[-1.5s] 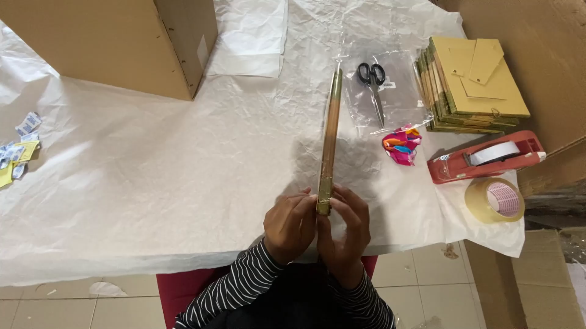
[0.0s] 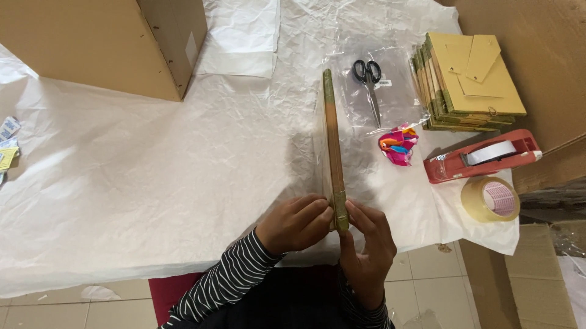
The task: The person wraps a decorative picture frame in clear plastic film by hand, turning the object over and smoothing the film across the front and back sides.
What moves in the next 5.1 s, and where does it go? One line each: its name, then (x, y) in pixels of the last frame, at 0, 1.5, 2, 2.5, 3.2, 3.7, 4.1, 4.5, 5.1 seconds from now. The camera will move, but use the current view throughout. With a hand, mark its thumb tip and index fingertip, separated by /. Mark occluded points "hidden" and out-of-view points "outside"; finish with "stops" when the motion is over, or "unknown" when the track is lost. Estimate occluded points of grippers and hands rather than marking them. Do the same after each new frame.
left hand: (332, 217)/(330, 214) (332, 210)/(326, 211) (333, 208)/(330, 212) (334, 209)/(334, 212) (338, 214)/(334, 213) (346, 231)/(353, 187) (342, 247)/(356, 193) (355, 236)/(363, 193) (368, 230)/(370, 195)
right hand: (345, 223)/(349, 206) (348, 216)/(351, 214) (354, 208)/(354, 207) (352, 212)/(361, 207) (351, 210)/(364, 211) (351, 218)/(381, 245) (353, 215)/(385, 244) (360, 214)/(393, 243) (373, 215)/(375, 212)

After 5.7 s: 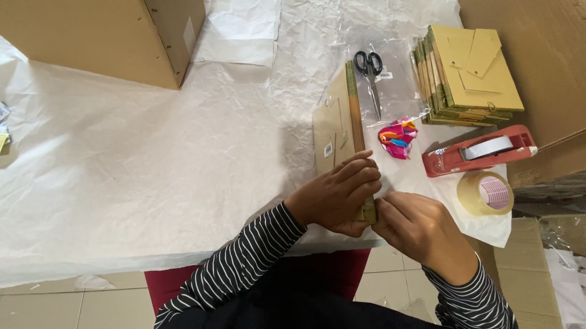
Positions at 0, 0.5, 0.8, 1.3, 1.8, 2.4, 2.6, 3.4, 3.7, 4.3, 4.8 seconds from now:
plastic-wrapped decorative picture frame: (344, 143) (343, 143) (343, 142) (317, 141) (280, 160) (286, 167) stops
left hand: (372, 225)/(378, 188) (373, 219)/(379, 190) (370, 225)/(379, 186) (344, 218)/(341, 183) (268, 217)/(227, 176) (273, 214)/(239, 184) (267, 212)/(234, 183) (280, 221)/(291, 196) (285, 226)/(294, 201) (306, 218)/(311, 202) (317, 219)/(309, 219)
right hand: (371, 212)/(385, 214) (371, 213)/(384, 212) (376, 204)/(384, 211) (337, 210)/(331, 191) (302, 223)/(319, 194) (319, 224)/(338, 196) (313, 221)/(328, 200) (317, 221)/(331, 206) (316, 218)/(339, 198) (315, 216)/(339, 198) (320, 226)/(339, 197)

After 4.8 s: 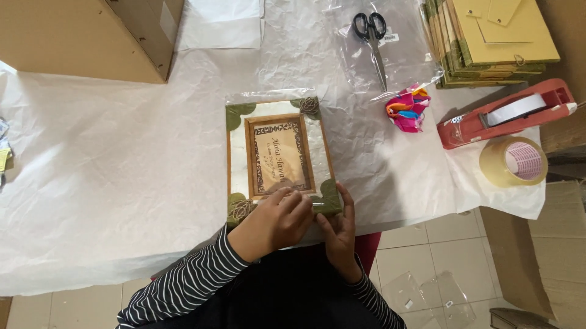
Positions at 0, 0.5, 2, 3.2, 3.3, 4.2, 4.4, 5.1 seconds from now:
plastic-wrapped decorative picture frame: (279, 158) (275, 160) (268, 156) (259, 161) stops
left hand: (315, 209)/(306, 211) (307, 216)/(302, 211) (306, 211)/(299, 209) (300, 217)/(297, 215) (299, 215)/(295, 216) (300, 219)/(291, 213) (301, 222)/(293, 213) (269, 204)/(265, 206)
right hand: (320, 216)/(340, 183) (307, 221)/(317, 206) (306, 218)/(312, 203) (301, 224)/(298, 199) (301, 223)/(300, 200) (298, 222)/(297, 208) (297, 222)/(294, 209) (291, 224)/(293, 206)

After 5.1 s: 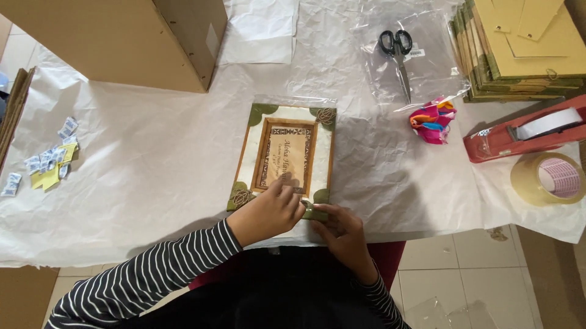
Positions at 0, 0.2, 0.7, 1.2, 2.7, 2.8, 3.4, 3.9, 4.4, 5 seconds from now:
left hand: (293, 203)/(289, 205) (302, 210)/(297, 207) (303, 213)/(301, 212) (306, 211)/(296, 211) (303, 215)/(296, 216) (304, 214)/(298, 216) (304, 214)/(299, 215) (269, 205)/(275, 193) (277, 196)/(283, 192) (286, 204)/(290, 185)
right hand: (312, 225)/(315, 207) (313, 224)/(317, 206) (309, 223)/(315, 206) (309, 217)/(314, 205) (301, 225)/(308, 209) (300, 223)/(306, 211) (306, 215)/(314, 214) (310, 216)/(327, 201) (309, 213)/(326, 197) (309, 209)/(327, 190)

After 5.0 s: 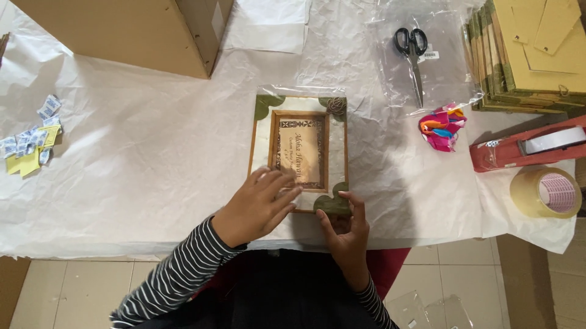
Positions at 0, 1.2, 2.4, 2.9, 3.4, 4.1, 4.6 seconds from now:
left hand: (295, 207)/(300, 188) (264, 217)/(260, 179) (262, 217)/(260, 182) (262, 212)/(260, 180) (260, 207)/(262, 179) (271, 207)/(268, 185) (272, 209)/(268, 186)
right hand: (319, 213)/(338, 194) (269, 205)/(267, 201) (272, 201)/(269, 199) (273, 195)/(271, 195) (277, 197)/(273, 190) (279, 200)/(279, 197) (288, 194)/(293, 196)

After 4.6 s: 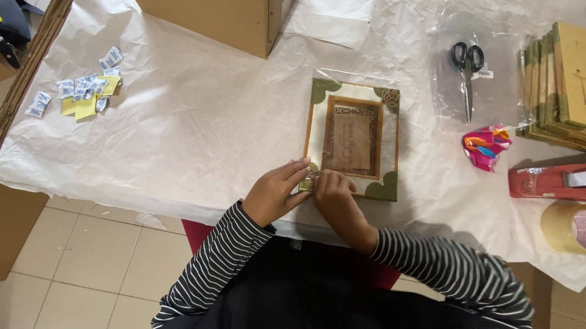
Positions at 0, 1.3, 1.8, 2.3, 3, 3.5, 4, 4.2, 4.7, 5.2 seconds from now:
plastic-wrapped decorative picture frame: (352, 138) (366, 154) (369, 151) (369, 148) (369, 141) (435, 143) (431, 144) (432, 144) (428, 142) (431, 137)
left hand: (310, 194)/(311, 171) (337, 214)/(341, 187) (340, 213)/(341, 176) (343, 212)/(343, 181) (364, 214)/(341, 172) (398, 210)/(407, 188) (403, 207)/(410, 199) (407, 213)/(409, 208) (409, 210)/(407, 208) (411, 204)/(410, 203)
right hand: (327, 183)/(332, 185) (350, 201)/(359, 209) (351, 200)/(359, 208) (355, 202)/(361, 208) (362, 195)/(371, 204) (406, 206)/(417, 201) (423, 219)/(435, 207) (423, 232)/(437, 209) (412, 218)/(433, 207) (413, 213)/(433, 206)

